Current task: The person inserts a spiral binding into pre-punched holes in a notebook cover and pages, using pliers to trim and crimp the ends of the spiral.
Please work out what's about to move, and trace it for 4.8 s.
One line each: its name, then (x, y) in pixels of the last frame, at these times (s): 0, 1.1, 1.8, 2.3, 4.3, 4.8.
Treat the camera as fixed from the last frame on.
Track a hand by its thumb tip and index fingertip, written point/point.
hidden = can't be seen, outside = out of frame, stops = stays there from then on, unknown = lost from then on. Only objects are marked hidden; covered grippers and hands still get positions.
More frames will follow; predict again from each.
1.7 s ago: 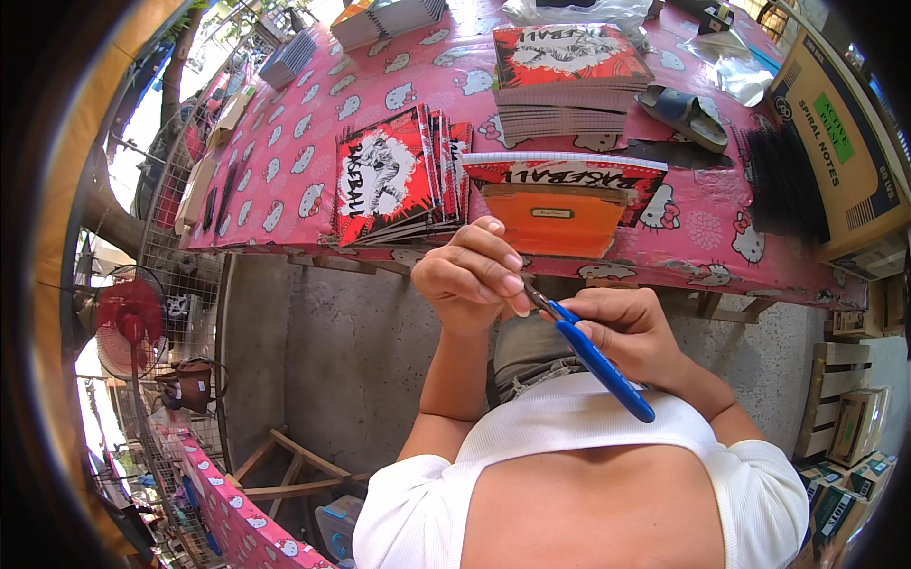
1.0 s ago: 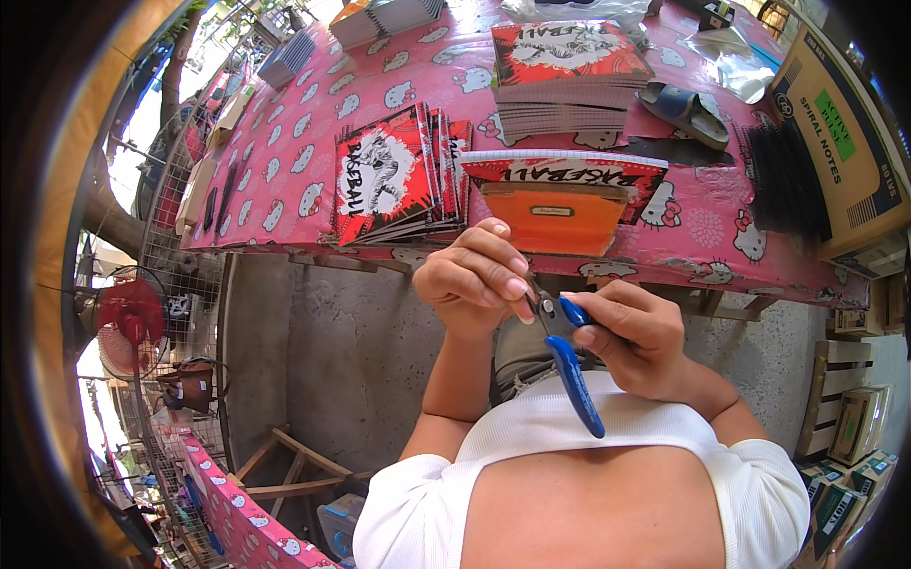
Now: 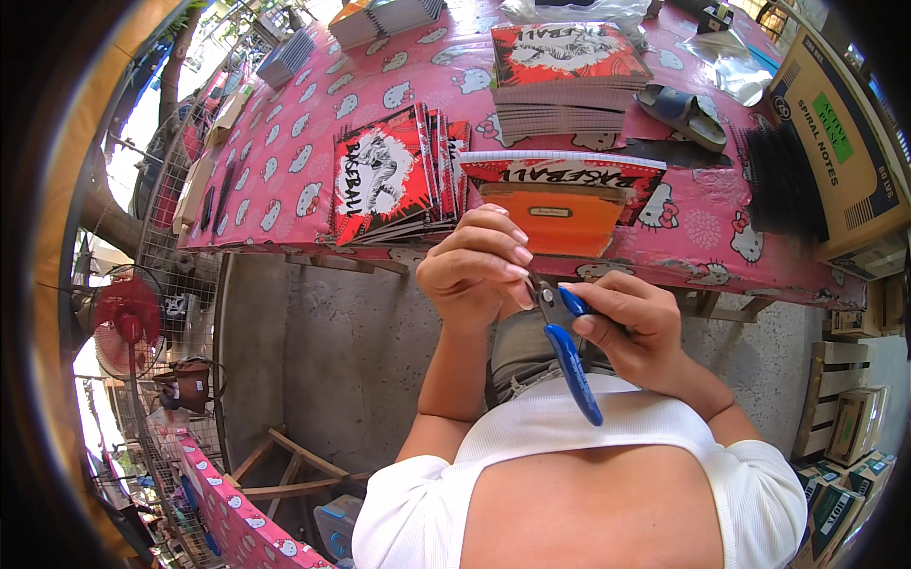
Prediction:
blue-handled pliers: (562, 324) (689, 220) stops
red baseball notebook: (562, 172) (562, 172) (543, 185) (542, 194) stops
black spiral coil: hidden hidden (700, 187) (703, 189) (686, 192) (697, 205)
left hand: (534, 312)/(520, 271) (619, 167)/(603, 114) (638, 188)/(629, 171) (633, 205)/(635, 189) (618, 189)/(614, 188) (614, 198)/(609, 187)
right hand: (573, 325)/(564, 287) (727, 136)/(736, 135) (675, 194)/(672, 174) (670, 192)/(664, 173) (645, 186)/(654, 172) (666, 159)/(656, 143)

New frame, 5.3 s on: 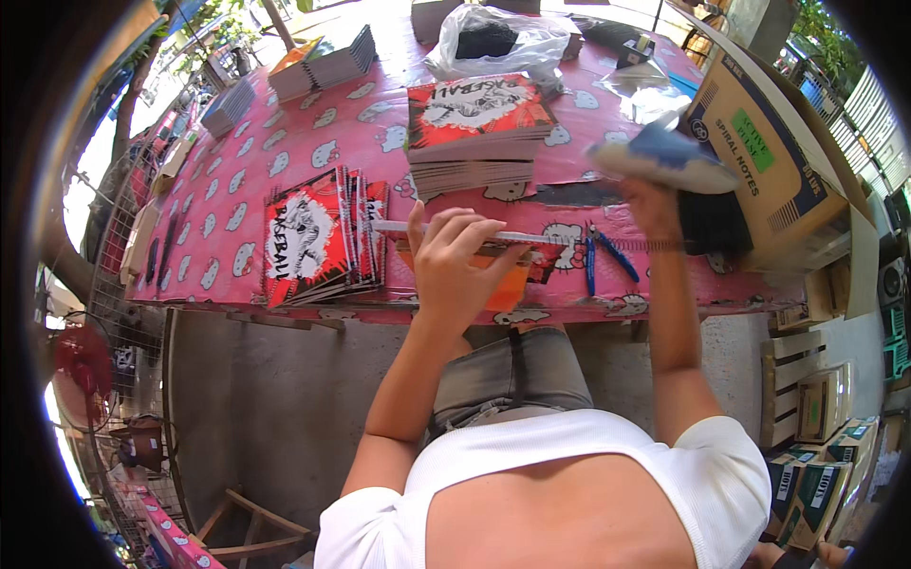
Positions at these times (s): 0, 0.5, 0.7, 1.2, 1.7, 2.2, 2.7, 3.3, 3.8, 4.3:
blue slide sandal: (663, 161) (558, 198) (567, 182) (547, 175) (514, 201) (514, 201) (514, 201) (525, 183) (544, 194) (510, 193)
black spiral coil: (626, 245) (615, 257) (595, 235) (569, 230) (584, 224) (587, 224) (575, 247) (587, 231) (585, 236) (572, 226)
left hand: (515, 245)/(500, 226) (514, 234)/(496, 211) (478, 227)/(446, 213) (487, 231)/(457, 219) (495, 231)/(480, 211) (488, 236)/(476, 218) (485, 254)/(471, 238) (481, 237)/(464, 217) (488, 234)/(468, 218) (485, 231)/(468, 204)
right hand: (620, 168)/(628, 143) (569, 223)/(551, 185) (564, 209)/(545, 172) (557, 210)/(544, 176) (527, 240)/(521, 217) (517, 230)/(520, 222) (545, 212)/(536, 198) (545, 204)/(532, 168) (552, 219)/(538, 178) (533, 204)/(510, 174)

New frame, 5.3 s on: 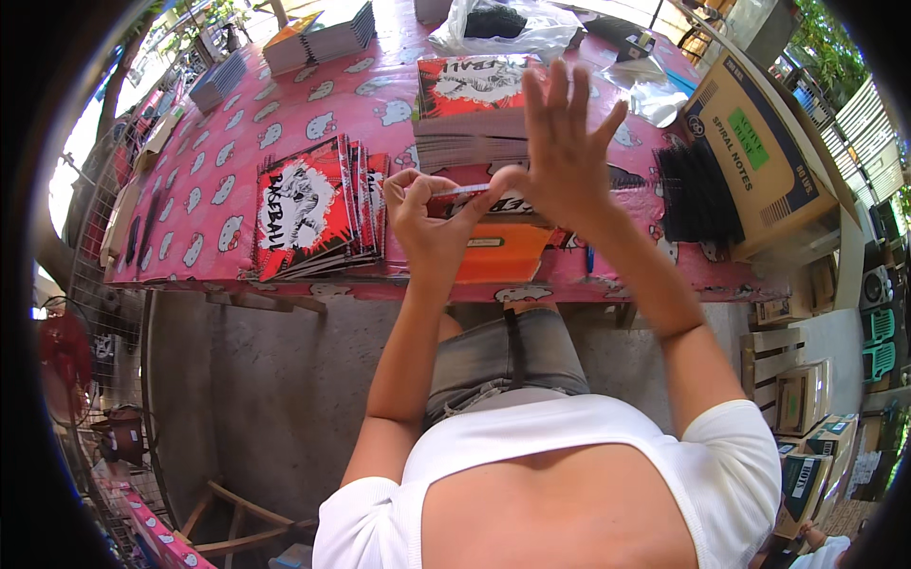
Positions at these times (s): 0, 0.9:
right hand: (486, 179)/(531, 83) (530, 202)/(531, 185)

